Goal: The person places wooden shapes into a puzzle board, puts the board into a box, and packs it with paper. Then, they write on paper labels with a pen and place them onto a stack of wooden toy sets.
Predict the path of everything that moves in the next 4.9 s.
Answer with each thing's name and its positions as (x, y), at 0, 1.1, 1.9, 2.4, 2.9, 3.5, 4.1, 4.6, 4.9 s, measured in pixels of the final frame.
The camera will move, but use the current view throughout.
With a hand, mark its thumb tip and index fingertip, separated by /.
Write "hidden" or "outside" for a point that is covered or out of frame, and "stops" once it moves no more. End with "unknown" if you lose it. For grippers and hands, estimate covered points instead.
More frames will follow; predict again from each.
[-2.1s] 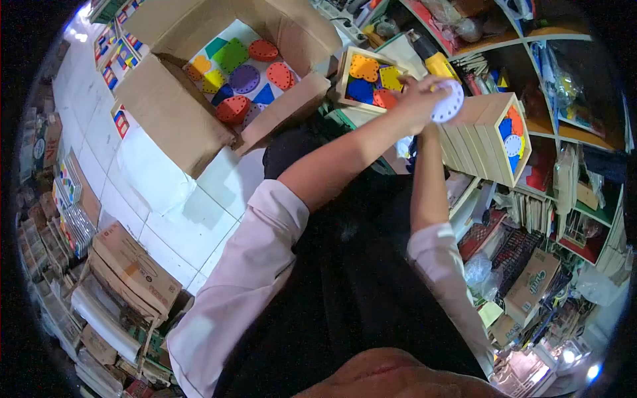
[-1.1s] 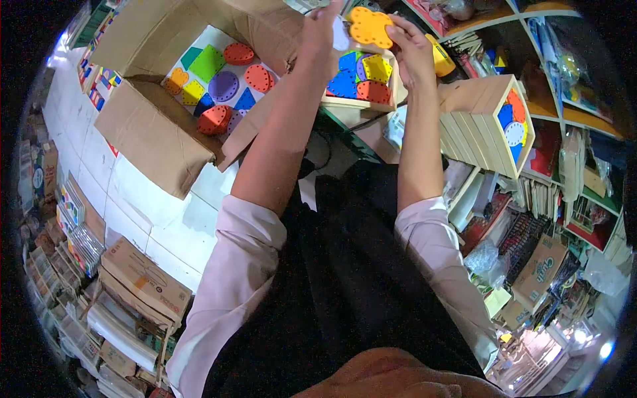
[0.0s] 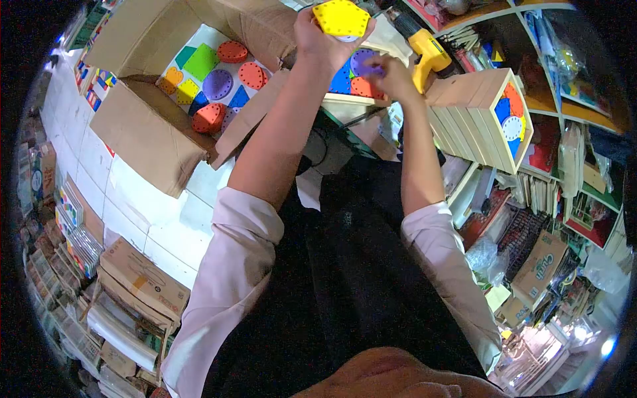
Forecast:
yellow pentagon lacing piece: (341, 17) (321, 13) (324, 14) (328, 14) (334, 17) (338, 18) stops
blue lacing piece: (340, 80) (340, 80) (368, 59) (364, 63) hidden hidden hidden (360, 78) (358, 80)
red-orange lacing piece: (365, 88) (365, 88) (384, 66) (375, 72) (374, 70) (373, 68) (374, 71) (372, 85) (372, 84)
left hand: (319, 6)/outside (290, 1)/outside outside (297, 2)/outside (303, 4)/outside (307, 3)/outside stops
right hand: (371, 74)/(368, 60) (343, 68)/(350, 60) (383, 47)/(387, 45) (371, 54)/(373, 52) (339, 59)/(343, 52) (371, 50)/(375, 47) (371, 53)/(375, 51) (365, 67)/(368, 62) (365, 68)/(367, 64)

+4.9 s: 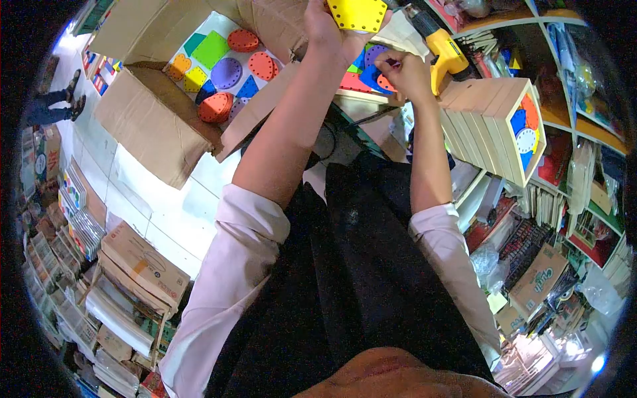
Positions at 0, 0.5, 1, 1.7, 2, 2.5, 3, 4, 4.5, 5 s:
blue lacing piece: (372, 78) (377, 82) (353, 76) (353, 78) (353, 78) (353, 77) (411, 96) (382, 93) (386, 92) (376, 64)
red-orange lacing piece: (386, 83) (395, 84) (371, 74) (379, 85) (379, 85) (379, 85) (379, 85) hidden hidden hidden
right hand: (380, 65)/(382, 61) (384, 67)/(382, 63) (363, 57)/(363, 55) (386, 76)/(377, 70) (383, 77)/(379, 69) (352, 68)/(357, 58) (391, 80)/(387, 82) (361, 75)/(354, 70) (367, 71)/(361, 64) (381, 51)/(375, 46)

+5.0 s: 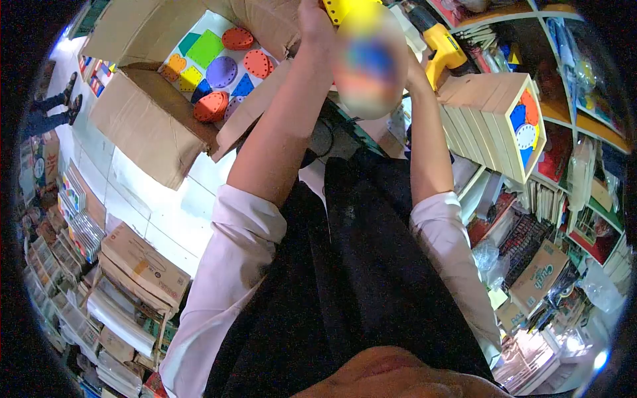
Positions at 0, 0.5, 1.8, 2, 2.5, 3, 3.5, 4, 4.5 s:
orange butterfly lacing piece: hidden hidden (343, 9) (346, 9) (349, 11) (350, 12) (349, 12) (357, 9) hidden
yellow pentagon lacing piece: (350, 10) (343, 6) (342, 69) stops
blue lacing piece: (372, 60) (353, 50) hidden hidden hidden hidden hidden hidden hidden
left hand: outside outside outside outside outside outside outside (358, 8)/(364, 1) (363, 22)/(359, 12)
right hand: (377, 46)/(371, 41) (358, 47)/(362, 39) (349, 84)/(355, 49) (352, 81)/(351, 53) (359, 77)/(351, 54) (358, 71)/(356, 59) (349, 74)/(347, 52) (385, 40)/(385, 31) (390, 58)/(394, 41)

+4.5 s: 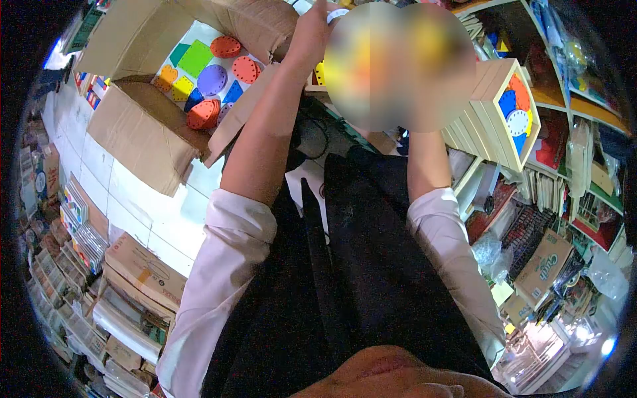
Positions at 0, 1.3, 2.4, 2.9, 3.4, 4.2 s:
white oval lacing piece: (337, 16) hidden hidden hidden (336, 43) (336, 43)
dark navy cloth: (432, 142) (432, 142) (432, 142) (432, 142) (432, 142) (400, 191)
left hand: (341, 20)/(337, 11) (350, 36)/(347, 28) (287, 7)/outside (173, 59)/(166, 61) (180, 47)/(172, 48) (427, 148)/(439, 132)
right hand: (374, 54)/(378, 38) (376, 55)/(372, 41) (341, 50)/(339, 36) (397, 73)/(400, 58) (418, 136)/(429, 120) (427, 167)/(443, 145)

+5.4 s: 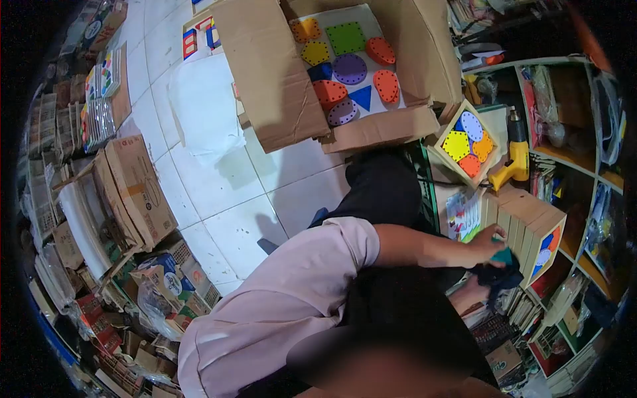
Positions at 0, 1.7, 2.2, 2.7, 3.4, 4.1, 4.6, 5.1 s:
teal trapezoid piece: (502, 255) (484, 161) (485, 161) (475, 162) (475, 162) (475, 162) hidden hidden
dark navy cloth: (501, 278) (459, 216) (459, 216) (459, 216) hidden hidden hidden hidden
red teardrop lacing piece stack: (380, 51) (380, 51) (380, 51) (380, 51) (380, 51) (377, 51) (375, 51) (370, 41)
left hand: (507, 246)/(504, 247) (424, 280)/(431, 275) (426, 297)/(422, 280) unknown
right hand: (509, 252)/(517, 245) (479, 159)/(485, 144) (472, 168)/(488, 145) (473, 134)/(477, 117) (326, 99)/(324, 87) (350, 33)/(333, 14) (376, 51)/(374, 49) (369, 56)/(360, 38)

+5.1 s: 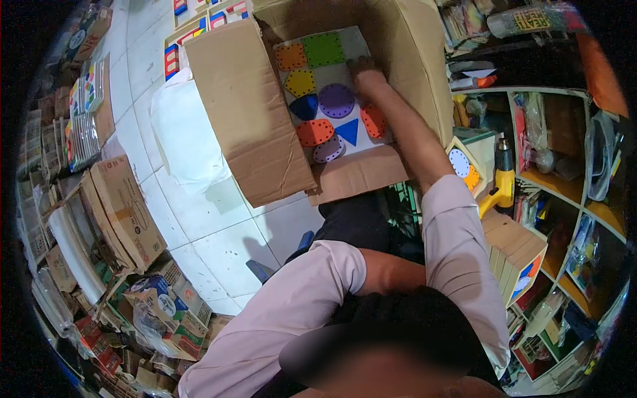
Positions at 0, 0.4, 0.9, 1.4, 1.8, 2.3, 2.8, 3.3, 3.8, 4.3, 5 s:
red teardrop lacing piece stack: (358, 68) (353, 54) (346, 38) (345, 40) (343, 42) (348, 38) (355, 39) stops
red-orange strawberry lacing piece stack: (373, 120) (373, 120) (373, 120) (373, 120) (373, 120) (373, 120) (363, 120) (361, 90) (359, 60) (356, 58) (366, 68)
right hand: (357, 85)/(348, 64) (349, 63)/(344, 43) (350, 44)/(339, 36) (342, 42)/(341, 34) (345, 49)/(341, 38) (350, 39)/(351, 34) (365, 121)/(359, 101) (365, 117)/(359, 104) (360, 80)/(360, 68) (350, 81)/(351, 64) (319, 132)/(308, 115)

